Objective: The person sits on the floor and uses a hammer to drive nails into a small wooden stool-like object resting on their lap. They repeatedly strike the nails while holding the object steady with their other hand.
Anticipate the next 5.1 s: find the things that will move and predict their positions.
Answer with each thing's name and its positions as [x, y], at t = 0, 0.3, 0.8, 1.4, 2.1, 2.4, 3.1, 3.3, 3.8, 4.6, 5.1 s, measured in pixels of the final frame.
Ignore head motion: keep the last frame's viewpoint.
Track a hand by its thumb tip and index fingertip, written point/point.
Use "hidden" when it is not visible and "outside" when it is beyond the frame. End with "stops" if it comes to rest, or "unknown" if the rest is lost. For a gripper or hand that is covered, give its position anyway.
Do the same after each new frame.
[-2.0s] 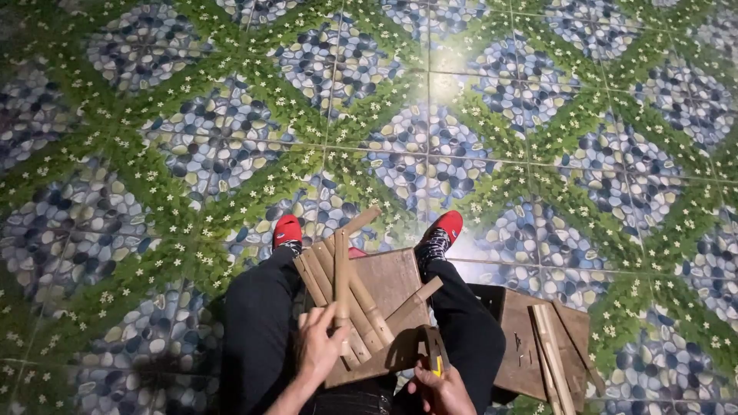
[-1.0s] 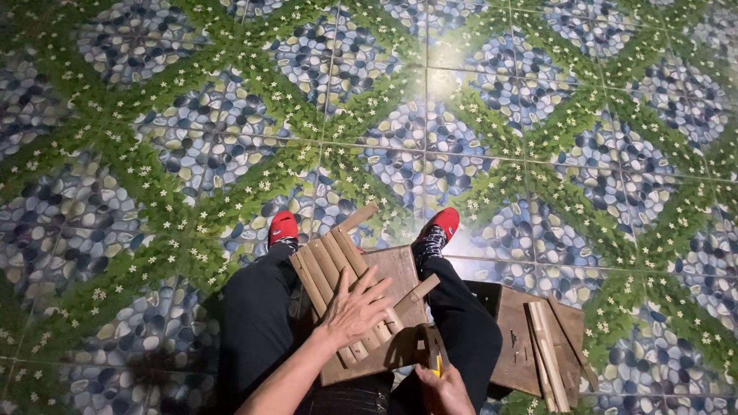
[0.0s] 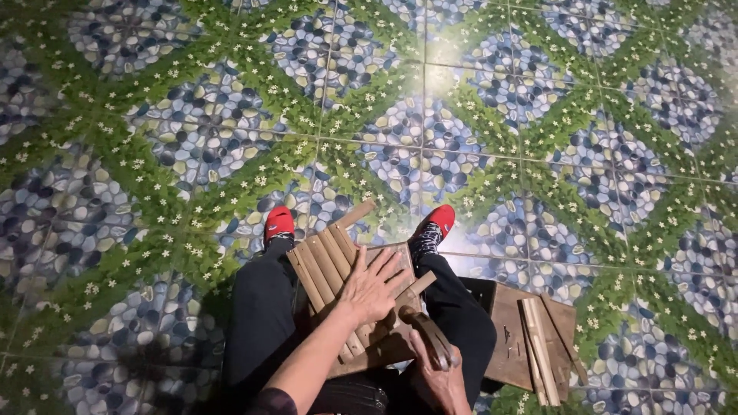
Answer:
claw hammer with yellow handle: [429, 337] [428, 331] [417, 328] [412, 330] [419, 329] [438, 337] [428, 344] [426, 343] [415, 342] stops
left hand: [393, 296]/[413, 270] [393, 285]/[406, 253] [404, 289]/[412, 260] [406, 289]/[413, 260] [406, 288]/[414, 262] [392, 297]/[397, 298] [411, 299]/[416, 278] [414, 299]/[425, 270] [420, 289]/[421, 261] stops
right hand: [416, 346]/[411, 328] [417, 341]/[405, 325] [398, 330]/[404, 316] [401, 332]/[401, 320] [400, 331]/[412, 313] [425, 344]/[414, 328] [408, 339]/[412, 335] [402, 336]/[415, 329] [393, 339]/[408, 322] [390, 338]/[404, 335] [396, 345]/[418, 317]

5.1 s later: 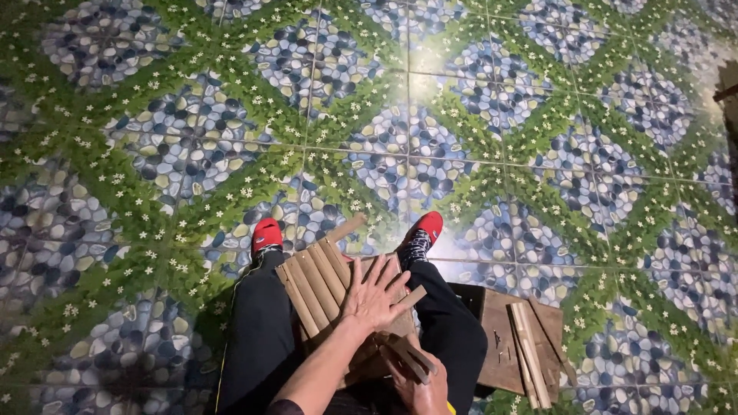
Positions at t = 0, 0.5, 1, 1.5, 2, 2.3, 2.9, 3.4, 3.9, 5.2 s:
right hand: [388, 358]/[409, 328] [385, 352]/[392, 348] [388, 354]/[399, 338] [386, 350]/[394, 331] [385, 352]/[394, 345] [383, 349]/[395, 341] [388, 355]/[402, 328] [383, 350]/[394, 344] [383, 349]/[394, 338] [384, 351]/[393, 336]

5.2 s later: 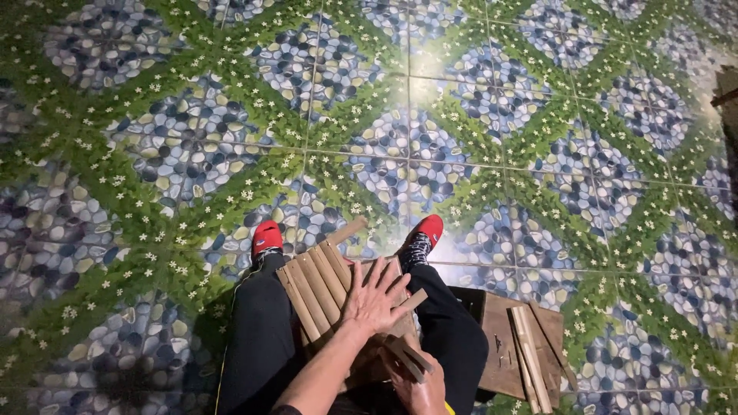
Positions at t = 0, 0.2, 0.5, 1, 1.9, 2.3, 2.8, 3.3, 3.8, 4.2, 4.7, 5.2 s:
claw hammer with yellow handle: [406, 356] [405, 356] [404, 356] [409, 359] [410, 357] [410, 355] [434, 355] [422, 353] [417, 349] [416, 350] [420, 352] [409, 350]
left hand: [412, 304]/[409, 274] [411, 303]/[409, 273] [411, 302]/[409, 273] [411, 304]/[409, 273] [411, 303]/[409, 273] [411, 303]/[409, 273] [387, 302]/[394, 268] [362, 337]/[378, 301] [368, 326]/[376, 314] stops
right hand: [384, 354]/[394, 339] [382, 355]/[393, 345] [382, 354]/[392, 349] [385, 359]/[405, 333] [384, 357]/[402, 335] [389, 358]/[384, 347] [414, 359]/[403, 341] [393, 346]/[401, 352] [403, 350]/[389, 336] [397, 352]/[386, 338] [391, 345]/[404, 348] [382, 342]/[394, 345]

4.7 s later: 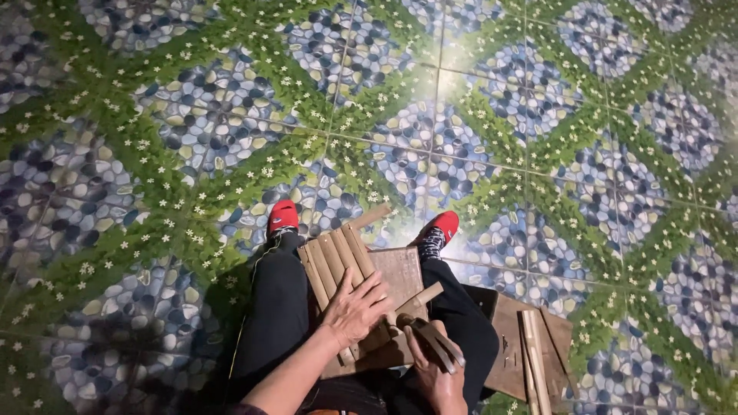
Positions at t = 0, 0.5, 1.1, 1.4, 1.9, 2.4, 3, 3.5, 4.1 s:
right hand: [406, 332]/[419, 337] [399, 329]/[409, 333] [401, 332]/[411, 327] [401, 333]/[411, 331] [410, 344]/[397, 326] [413, 343]/[403, 329] [410, 344]/[404, 331] [408, 339]/[417, 337] [419, 345]/[408, 330]

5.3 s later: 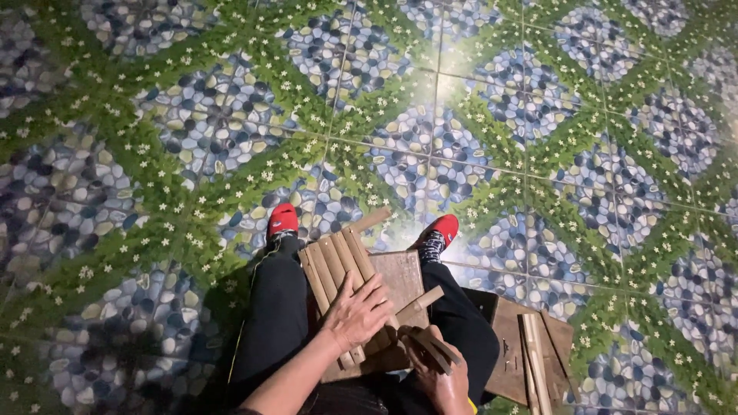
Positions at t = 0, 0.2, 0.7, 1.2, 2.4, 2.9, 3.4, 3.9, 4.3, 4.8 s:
right hand: [411, 348]/[422, 333] [403, 344]/[414, 340] [403, 343]/[400, 338] [413, 348]/[405, 336] [407, 345]/[413, 333] [413, 352]/[399, 337] [403, 353]/[402, 342] [426, 351]/[408, 334] [425, 350]/[407, 332] [423, 345]/[406, 332]

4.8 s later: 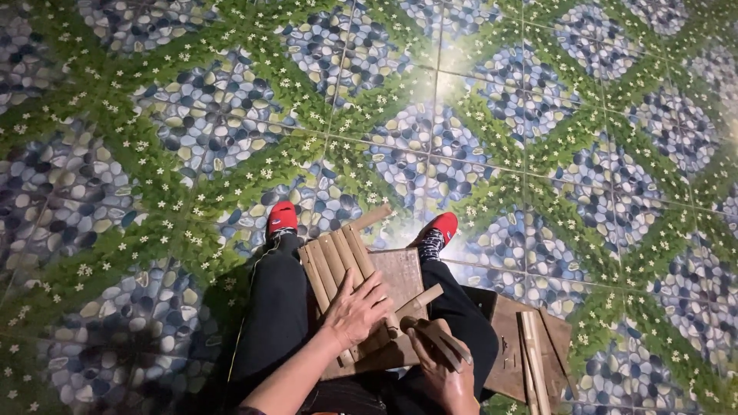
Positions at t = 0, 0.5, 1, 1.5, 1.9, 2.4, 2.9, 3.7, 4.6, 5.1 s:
claw hammer with yellow handle: [439, 344] [428, 341] [423, 343] [452, 373] [446, 370] [434, 365] [429, 353] [426, 349] [434, 360] [427, 349]
left hand: [375, 311]/[390, 304] [382, 315]/[389, 305] [387, 313]/[387, 306] [381, 328]/[388, 309] [388, 354]/[393, 312] [388, 349]/[395, 313] [389, 340]/[392, 317] [381, 337]/[390, 318] [400, 289]/[416, 270] [421, 293]/[420, 255]
right hand: [423, 342]/[406, 329] [411, 340]/[400, 329] [400, 340]/[402, 326] [427, 374]/[423, 357] [427, 364]/[432, 345] [418, 360]/[420, 346] [410, 348]/[415, 340] [415, 354]/[406, 337] [416, 350]/[424, 339] [403, 340]/[414, 334]

